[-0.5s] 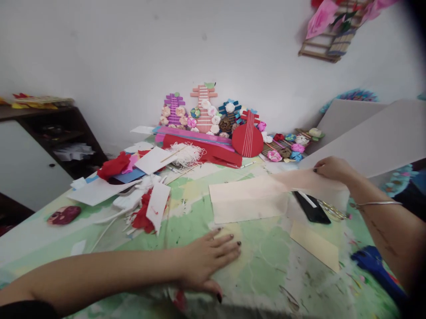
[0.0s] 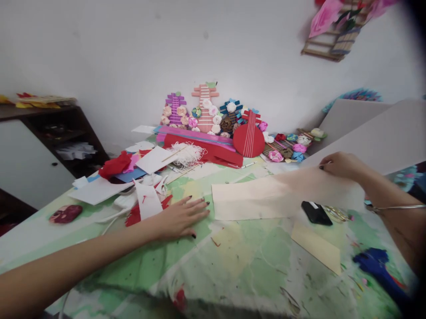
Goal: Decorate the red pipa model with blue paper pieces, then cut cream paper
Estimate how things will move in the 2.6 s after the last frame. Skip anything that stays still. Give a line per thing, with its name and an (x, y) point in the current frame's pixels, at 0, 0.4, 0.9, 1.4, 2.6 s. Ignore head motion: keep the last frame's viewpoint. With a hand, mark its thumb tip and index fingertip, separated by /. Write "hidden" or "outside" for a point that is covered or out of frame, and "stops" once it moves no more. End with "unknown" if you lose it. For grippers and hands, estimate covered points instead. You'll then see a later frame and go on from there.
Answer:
large cream paper sheet: (276, 195) (286, 193) (282, 196) (264, 204) (251, 205)
left hand: (193, 228)/(202, 208) (184, 192)/(187, 183) (222, 188)/(221, 186) (217, 194)/(215, 195) (201, 193)/(202, 195)
right hand: (326, 167)/(321, 169) (336, 165)/(332, 168) (330, 168)/(328, 170) (321, 175)/(318, 175) (193, 285)/(182, 272)

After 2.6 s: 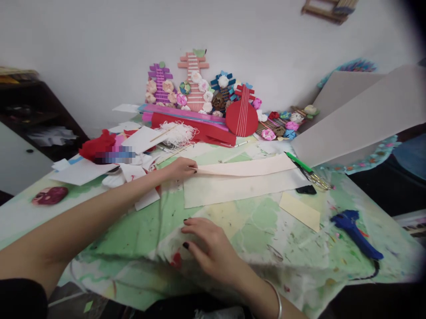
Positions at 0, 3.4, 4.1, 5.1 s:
large cream paper sheet: (243, 180) (241, 169) (244, 175) (244, 175)
left hand: (194, 171)/(195, 173) (227, 197)/(227, 201) (251, 205)/(247, 209) (278, 192)/(285, 192)
right hand: (188, 246)/(177, 237) (313, 215)/(309, 203) (322, 208)/(316, 206) (328, 226)/(316, 229)

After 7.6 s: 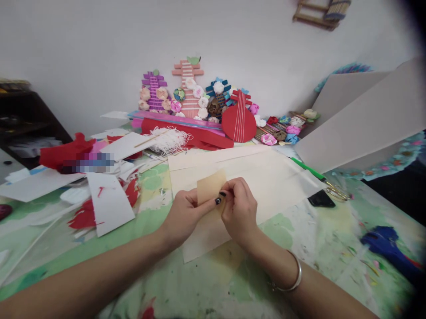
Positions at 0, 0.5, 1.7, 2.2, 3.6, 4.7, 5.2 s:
small yellow card: (212, 193) (207, 196) (210, 208) (207, 204) (209, 201) (197, 182) (192, 182)
white foam board: (365, 120) (365, 120) (365, 120) (365, 120) (365, 120) hidden (344, 105)
left hand: (222, 201)/(221, 206) (215, 189)/(217, 190) (217, 192)/(218, 196) (214, 188)/(213, 193) (215, 197)/(216, 192) (203, 175)/(199, 186) (190, 168)/(190, 151)
right hand: (230, 191)/(224, 197) (223, 191)/(214, 195) (223, 192)/(217, 201) (231, 191)/(225, 199) (223, 188)/(222, 186) unknown

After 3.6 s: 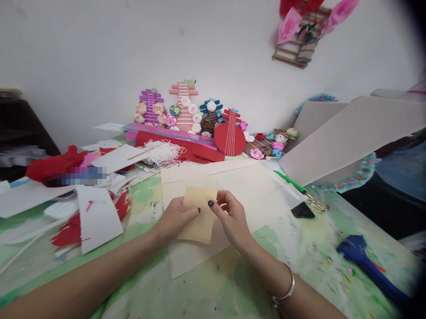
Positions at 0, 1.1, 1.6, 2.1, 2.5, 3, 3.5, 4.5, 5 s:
large cream paper sheet: (228, 193) (228, 193) (228, 193) (228, 193) (228, 193) (226, 213) (238, 195) (225, 195) (204, 234)
small yellow card: (198, 214) (188, 196) (183, 196) (171, 179) (172, 242) (189, 224) (185, 174) (170, 158) (174, 241)
white foam board: (343, 140) hidden (334, 117) (256, 273) outside outside outside outside (223, 250)
left hand: (204, 210)/(206, 205) (194, 189)/(190, 199) (182, 182)/(182, 166) (164, 190)/(175, 187) (170, 283)/(182, 249) (186, 234)/(186, 237) (187, 185)/(182, 191) (174, 170)/(172, 174) (165, 254)/(168, 255)

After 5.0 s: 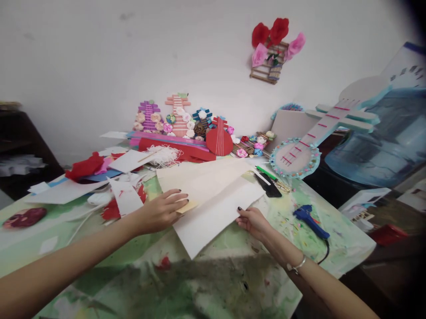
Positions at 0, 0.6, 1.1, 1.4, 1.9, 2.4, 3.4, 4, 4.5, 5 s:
large cream paper sheet: (203, 182) (203, 182) (203, 182) (203, 182) (209, 182) (212, 186) (213, 199) (212, 199) (212, 200) (209, 192)
small yellow card: (186, 206) (190, 228) (174, 211) (167, 202) (175, 198) (172, 174) hidden (188, 159) (193, 159) (185, 155)
white foam board: (216, 213) (214, 214) (211, 215) (214, 213) (217, 203) (221, 203) (207, 223) stops
left hand: (182, 213)/(183, 215) (188, 246)/(187, 237) (173, 221)/(179, 214) (176, 215)/(184, 201) (179, 211)/(188, 200) (169, 188)/(178, 181) (190, 170)/(188, 170) (187, 166)/(187, 167) (190, 167)/(190, 167) (183, 163)/(186, 160)
right hand: (235, 209)/(239, 210) (245, 198)/(249, 208) (228, 204)/(225, 193) (233, 202)/(229, 196) (222, 224)/(213, 208) (221, 230)/(212, 210) (222, 228)/(220, 217) (235, 208)/(230, 195) (241, 217)/(235, 199) (234, 206)/(229, 192)

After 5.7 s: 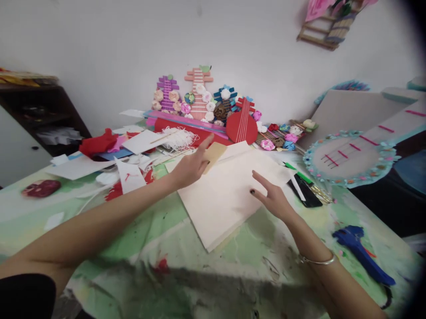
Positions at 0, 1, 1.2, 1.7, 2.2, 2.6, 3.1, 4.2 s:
small yellow card: (214, 155) (231, 177) (230, 180) (210, 206) (208, 209) stops
left hand: (207, 161)/(210, 136) (208, 200)/(218, 184) (207, 197)/(217, 181) (202, 194)/(212, 181) (199, 188)/(206, 180) stops
right hand: (250, 189)/(250, 172) (237, 176)/(236, 173) (234, 176)/(235, 172) (214, 197)/(218, 196) (215, 199)/(216, 201) stops

